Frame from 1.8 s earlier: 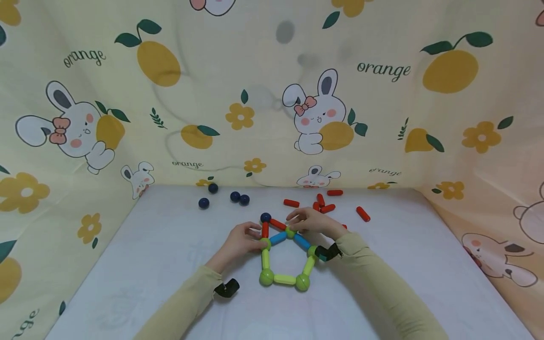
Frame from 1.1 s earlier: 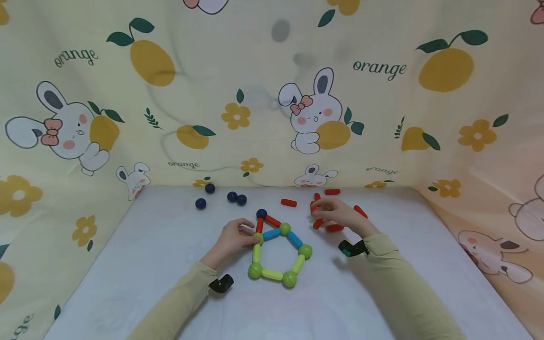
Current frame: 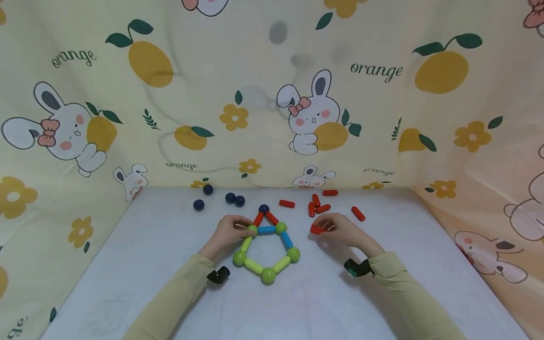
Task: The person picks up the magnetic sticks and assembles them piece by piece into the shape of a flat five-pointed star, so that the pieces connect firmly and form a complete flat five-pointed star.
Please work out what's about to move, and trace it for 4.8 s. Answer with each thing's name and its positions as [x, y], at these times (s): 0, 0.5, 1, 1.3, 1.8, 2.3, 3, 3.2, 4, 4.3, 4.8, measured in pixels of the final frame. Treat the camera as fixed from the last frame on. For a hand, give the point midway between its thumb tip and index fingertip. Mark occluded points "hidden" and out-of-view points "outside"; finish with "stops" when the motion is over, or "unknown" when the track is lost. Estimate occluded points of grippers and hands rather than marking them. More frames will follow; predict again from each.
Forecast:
magnetic star frame of sticks and balls: [267, 249] [270, 255] [270, 256] [268, 255] [268, 255] [268, 255] [267, 255] [268, 255] [267, 256] [267, 256] [273, 260]
red magnetic stick: [316, 230] [302, 237] [300, 238] [300, 238] [300, 238] [300, 238] [300, 238] [300, 238] [299, 237] [299, 237] [290, 229]
red magnetic stick: [318, 222] [318, 222] [315, 225] [317, 223] [318, 224] [313, 242] [304, 254] [305, 253] [304, 253] [304, 253] [302, 240]
left hand: [259, 228] [266, 232] [266, 232] [263, 231] [262, 231] [262, 231] [262, 231] [262, 225] [269, 203] [271, 203] [254, 212]
right hand: [320, 230] [305, 238] [318, 220] [321, 218] [322, 223] [316, 242] [309, 253] [313, 247] [302, 270] [301, 271] [308, 257]

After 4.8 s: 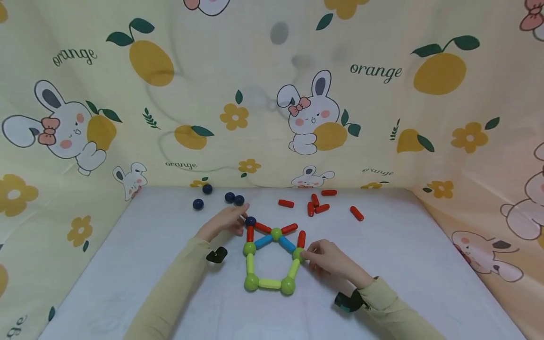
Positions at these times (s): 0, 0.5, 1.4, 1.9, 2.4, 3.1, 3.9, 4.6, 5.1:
magnetic star frame of sticks and balls: [272, 260] [280, 256] [285, 260] stops
red magnetic stick: [290, 229] [274, 222] [262, 232] stops
red magnetic stick: [302, 239] [290, 224] [277, 225] stops
dark blue magnetic ball: [198, 204] [198, 204] [198, 204] [198, 204] [198, 203] [212, 210] [259, 220] stops
left hand: [254, 212] [244, 233] [249, 263] [245, 250] [205, 200] [220, 209] [265, 217] stops
right hand: [307, 256] [305, 234] [316, 246] [317, 243] [318, 244] [316, 245] [317, 244] [293, 215] [283, 222]

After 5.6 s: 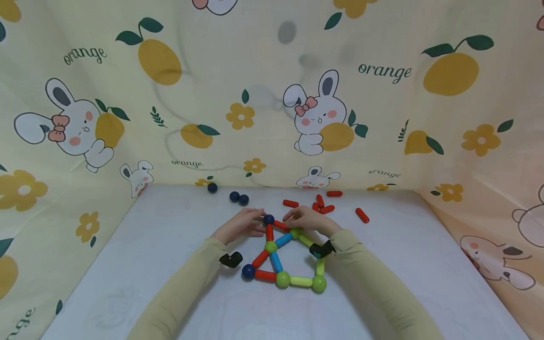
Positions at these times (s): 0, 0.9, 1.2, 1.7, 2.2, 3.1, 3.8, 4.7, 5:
magnetic star frame of sticks and balls: [290, 260] [290, 260] [290, 260] [289, 258] [279, 256] stops
red magnetic stick: [327, 209] [327, 209] [327, 209] [327, 209] [326, 209] [312, 224] [308, 231] stops
left hand: [270, 213] [266, 217] [261, 240] [257, 258] [243, 237] stops
right hand: [290, 223] [294, 223] [297, 224] [303, 221] [327, 209] [314, 225] [321, 222] [365, 216] [365, 220]

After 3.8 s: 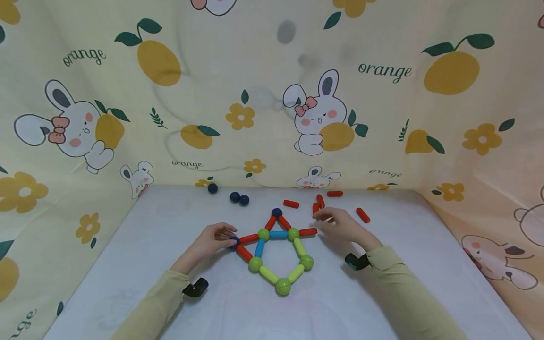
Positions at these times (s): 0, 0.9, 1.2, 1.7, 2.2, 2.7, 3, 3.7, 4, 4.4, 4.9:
red magnetic stick: [270, 224] [270, 224] [270, 224] [270, 224] [270, 224] [270, 224] [270, 224] [270, 224] [269, 223] [252, 232] [249, 247]
red magnetic stick: [284, 223] [284, 223] [284, 223] [284, 223] [284, 223] [284, 223] [284, 223] [284, 223] [283, 223] [264, 224] [254, 234]
red magnetic stick: [308, 231] [308, 231] [308, 231] [308, 231] [308, 231] [308, 231] [308, 231] [308, 231] [307, 230] [286, 218] [270, 218]
red magnetic stick: [363, 215] [361, 216] [362, 219] [344, 227] [318, 246] [315, 250] [315, 250] [315, 250] [314, 248] [302, 229] [289, 221]
dark blue magnetic ball: [276, 213] [276, 213] [276, 213] [276, 213] [276, 213] [276, 213] [276, 213] [276, 213] [274, 213] [251, 220] [238, 238]
left hand: [242, 235] [242, 235] [242, 235] [242, 235] [242, 235] [242, 235] [242, 235] [246, 229] [252, 228] [252, 239] [258, 256]
right hand: [322, 222] [365, 216] [366, 220] [347, 227] [320, 249] [316, 252] [319, 248] [319, 266] [318, 263] [316, 245] [313, 232]

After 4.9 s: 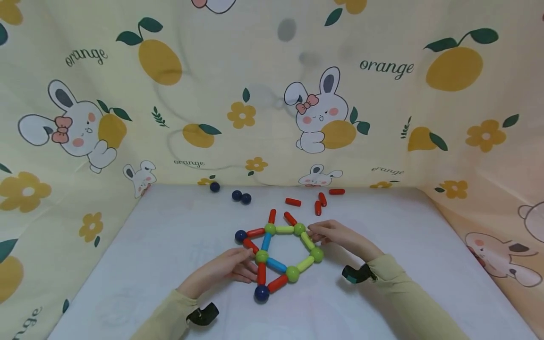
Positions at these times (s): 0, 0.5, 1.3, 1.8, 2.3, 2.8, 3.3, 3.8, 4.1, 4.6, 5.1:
magnetic star frame of sticks and balls: [282, 252] [285, 252] [294, 256] stops
red magnetic stick: [251, 246] [253, 248] [263, 265] [267, 272] stops
red magnetic stick: [256, 232] [256, 234] [260, 249] [262, 255] stops
red magnetic stick: [272, 216] [272, 217] [268, 226] [267, 230] stops
dark blue magnetic ball: [241, 236] [243, 238] [247, 259] [250, 267] stops
dark blue magnetic ball: [246, 198] [246, 198] [246, 198] [246, 198] [246, 198] [245, 198] [257, 210] [264, 211] [261, 210] [263, 218] [263, 219]
left hand: [260, 254] [246, 227] [251, 238] [247, 215] [247, 187] [251, 184] [263, 202] [273, 211] [270, 208] [269, 215] [267, 215]
right hand: [315, 230] [323, 249] [329, 241] [330, 239] [331, 239] [331, 239] [331, 239] [331, 239] [331, 240] [331, 240] [311, 217]

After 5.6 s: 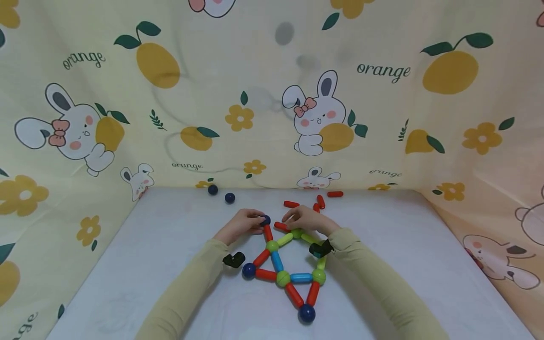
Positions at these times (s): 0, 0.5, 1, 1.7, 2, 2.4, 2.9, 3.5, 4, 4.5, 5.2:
magnetic star frame of sticks and balls: [292, 260] [293, 260] [293, 260] [292, 260] [290, 259] [276, 259] stops
red magnetic stick: [266, 275] [266, 275] [266, 275] [267, 276] [258, 269] [241, 254] stops
red magnetic stick: [261, 258] [261, 258] [261, 258] [262, 258] [257, 252] [247, 240] stops
red magnetic stick: [316, 208] [316, 208] [316, 208] [316, 208] [316, 208] [316, 208] [317, 211] [314, 216] [313, 224] [308, 232] [304, 235]
dark blue magnetic ball: [249, 270] [249, 270] [249, 270] [251, 271] [245, 259] [232, 241] stops
dark blue magnetic ball: [265, 221] [269, 221] [270, 222] [270, 222] [274, 218] stops
left hand: [270, 217] [274, 215] [272, 214] [264, 262] [256, 254] [241, 238] stops
right hand: [289, 223] [290, 224] [292, 223] [301, 227] [303, 229] [311, 225] [323, 208] [318, 214] [318, 224] [313, 234] [309, 225]

